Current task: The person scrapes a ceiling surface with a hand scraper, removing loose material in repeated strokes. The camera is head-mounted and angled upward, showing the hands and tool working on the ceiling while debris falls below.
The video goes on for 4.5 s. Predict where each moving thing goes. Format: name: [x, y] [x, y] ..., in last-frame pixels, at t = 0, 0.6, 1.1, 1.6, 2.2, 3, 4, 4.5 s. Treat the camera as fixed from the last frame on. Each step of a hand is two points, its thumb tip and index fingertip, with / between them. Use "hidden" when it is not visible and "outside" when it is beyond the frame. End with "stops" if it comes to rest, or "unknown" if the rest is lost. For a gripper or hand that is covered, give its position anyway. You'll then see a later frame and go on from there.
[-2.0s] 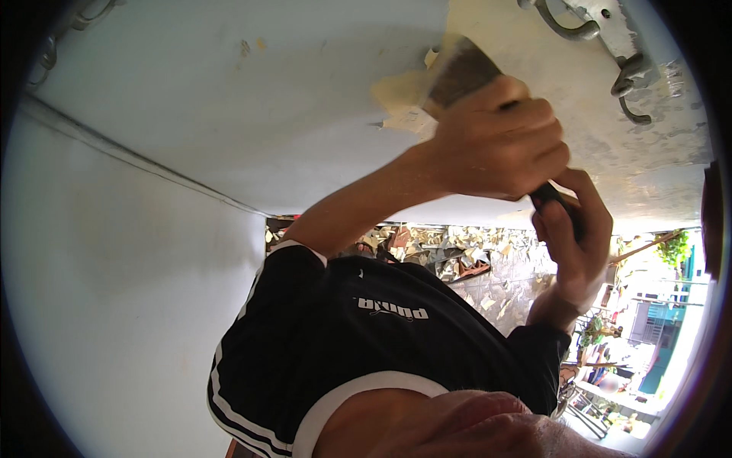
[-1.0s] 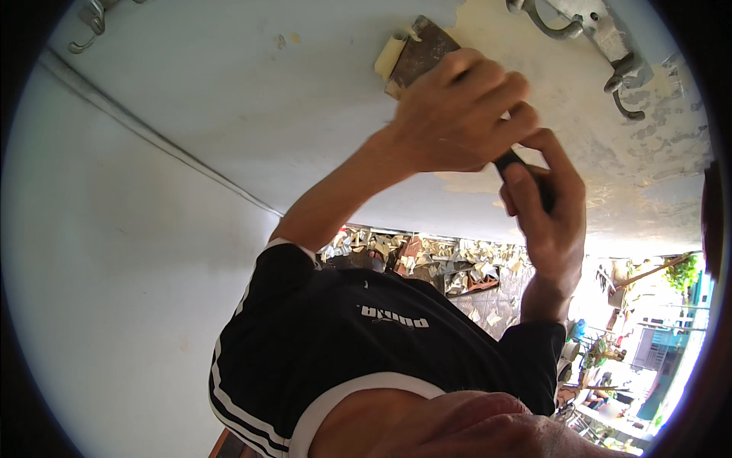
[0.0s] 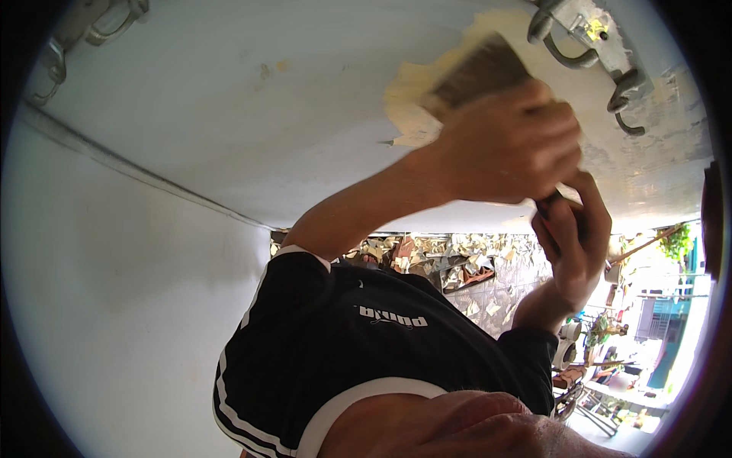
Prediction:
metal hand scraper with black handle: [486, 80] [372, 51] [457, 54] [341, 54] [412, 153] [397, 139] [418, 146] [432, 154]
left hand: [547, 152]/[536, 154] [486, 120]/[469, 121] [537, 146]/[530, 144] [460, 113]/[442, 117] [515, 162]/[492, 176] [507, 161]/[472, 167] [519, 153]/[502, 163] [522, 144]/[504, 166]
right hand: [556, 189]/[547, 170] [489, 169]/[480, 139] [547, 194]/[538, 162] [466, 163]/[452, 132] [515, 212]/[508, 189] [494, 218]/[485, 180] [538, 267]/[538, 266] [548, 260]/[552, 266]

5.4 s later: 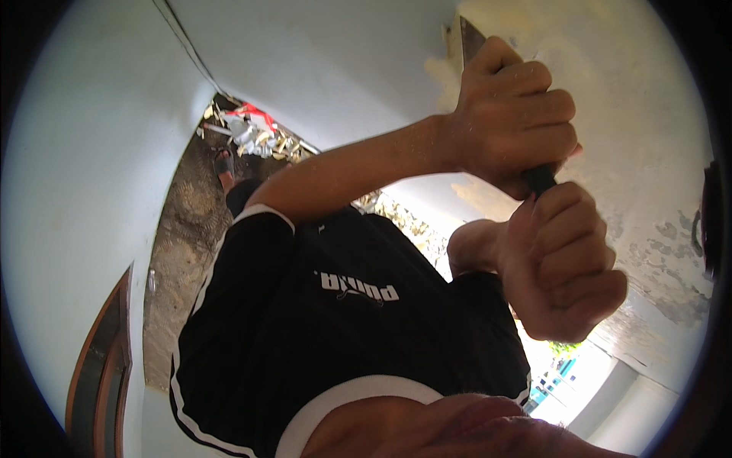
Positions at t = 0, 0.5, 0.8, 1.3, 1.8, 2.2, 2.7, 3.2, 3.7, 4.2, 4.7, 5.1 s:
metal hand scraper with black handle: [472, 44] [435, 39] [409, 26] [471, 21] [453, 0] [484, 30] [444, 44] [479, 17] [521, 38] [488, 16] [472, 4] [452, 13]
left hand: [566, 144]/[525, 138] [553, 131]/[508, 131] [524, 109]/[474, 108] [554, 141]/[516, 130] [537, 123]/[492, 111] [559, 148]/[522, 136] [548, 126]/[505, 121] [550, 131]/[530, 125] [575, 153]/[565, 147] [555, 142]/[549, 125] [539, 119]/[527, 102] [532, 125]/[517, 111]
right hand: [581, 281]/[544, 283] [529, 216]/[526, 249] [536, 205]/[508, 211] [565, 259]/[531, 249] [532, 263]/[513, 252] [536, 254]/[529, 260] [539, 245]/[527, 263] [544, 278]/[519, 277] [605, 307]/[569, 298] [592, 261]/[584, 284] [568, 218]/[553, 241] [559, 270]/[526, 270]

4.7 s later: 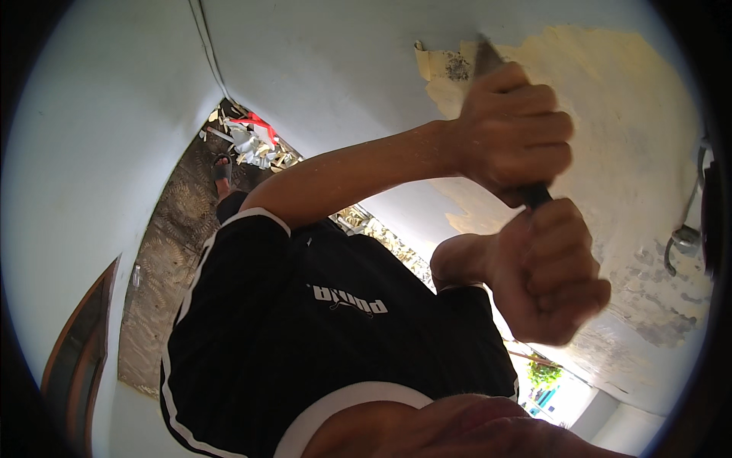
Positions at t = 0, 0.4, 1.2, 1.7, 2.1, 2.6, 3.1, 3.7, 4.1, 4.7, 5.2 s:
metal hand scraper with black handle: [487, 60] [469, 68] [459, 62] [459, 63] [459, 125] [470, 136] [452, 133] [447, 134] [455, 173] [479, 173] [480, 167]
left hand: [532, 165]/[523, 150] [525, 169]/[514, 158] [527, 162]/[516, 150] [546, 158]/[501, 156] [533, 198]/[492, 193] [526, 208]/[487, 196] [511, 194]/[473, 182] [497, 197]/[468, 182] [477, 203]/[451, 153] [449, 238]/[475, 193] [458, 244]/[480, 182]
right hand: [548, 254]/[535, 272] [538, 295]/[510, 295] [541, 231]/[520, 246] [543, 264]/[520, 267] [527, 274]/[508, 280] [515, 288]/[501, 278] [500, 299]/[481, 277] [495, 268]/[472, 252] [469, 235]/[477, 206] [470, 247]/[480, 213] [499, 237]/[500, 196]

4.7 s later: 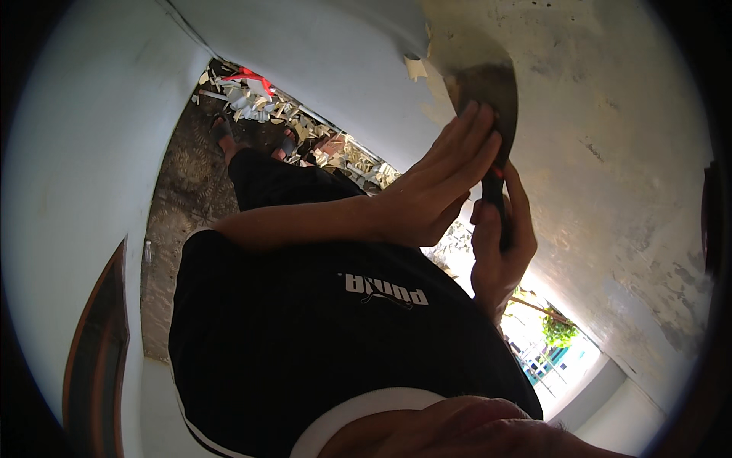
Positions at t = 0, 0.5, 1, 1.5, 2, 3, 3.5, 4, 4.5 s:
metal hand scraper with black handle: [496, 109] [498, 101] [469, 77] [470, 75] [433, 70] [427, 64] [433, 36] [439, 52] [466, 67]
left hand: [458, 192]/[492, 135] [470, 202]/[498, 120] [455, 187]/[478, 97] [453, 196]/[479, 101] [433, 178]/[441, 87] [418, 173]/[437, 78] [419, 148]/[439, 49] [420, 169]/[446, 71] [438, 183]/[469, 84]
right hand: [485, 205]/[498, 162] [524, 197]/[526, 141] [502, 183]/[501, 121] [510, 180]/[504, 131] [471, 158]/[465, 114] [465, 161]/[457, 111] [470, 134]/[462, 86] [475, 152]/[466, 103] [485, 151]/[477, 103]

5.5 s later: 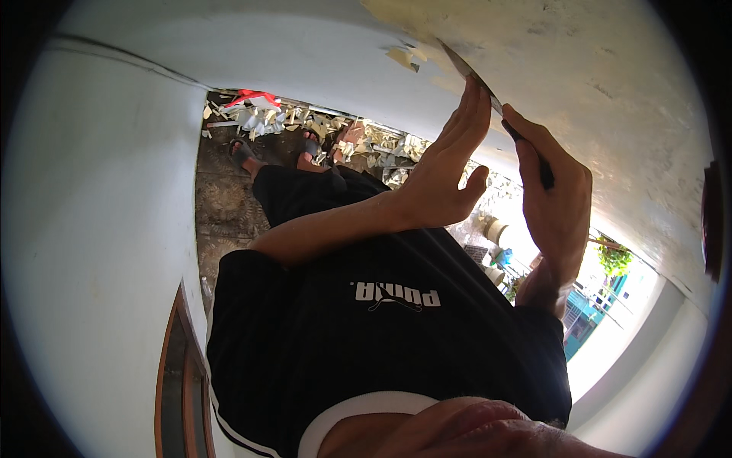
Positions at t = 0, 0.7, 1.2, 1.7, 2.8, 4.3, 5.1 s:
metal hand scraper with black handle: [475, 77] [447, 68] [378, 48] [372, 40] [452, 90] [433, 74] [416, 68]
left hand: [481, 166]/[478, 84] [462, 159]/[460, 80] [415, 126]/[386, 51] [406, 119]/[382, 42] [459, 156]/[458, 92] [436, 141]/[437, 79] [428, 132]/[423, 69]
right hand: [513, 140]/[504, 108] [505, 127]/[489, 93] [423, 95]/[408, 69] [424, 84]/[410, 56] [485, 140]/[478, 116] [470, 121]/[461, 98] [453, 112]/[443, 92]

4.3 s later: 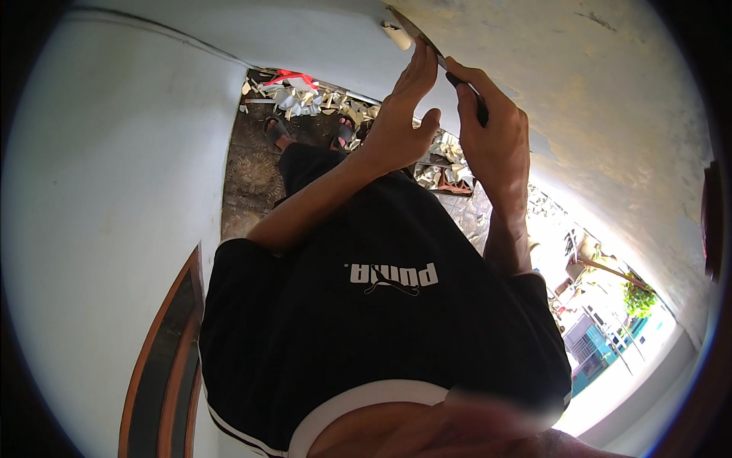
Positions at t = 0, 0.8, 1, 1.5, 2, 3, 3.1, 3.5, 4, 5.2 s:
metal hand scraper with black handle: [426, 41] [407, 35] [438, 33] [414, 31] [457, 55] [456, 50] [477, 57] [447, 57] [406, 37] [418, 49]
left hand: [436, 115]/[431, 47] [426, 104]/[414, 36] [449, 119]/[446, 44] [436, 109]/[418, 36] [466, 141]/[461, 59] [466, 126]/[454, 48] [481, 137]/[475, 56] [457, 134]/[442, 58] [439, 111]/[413, 35] [444, 121]/[421, 53]
right hand: [466, 89]/[457, 65] [448, 79]/[438, 59] [477, 88]/[466, 64] [457, 77]/[446, 49] [492, 113]/[480, 79] [514, 110]/[503, 75] [534, 117]/[534, 82] [462, 144]/[467, 141] [437, 87]/[440, 95] [445, 102]/[444, 104]

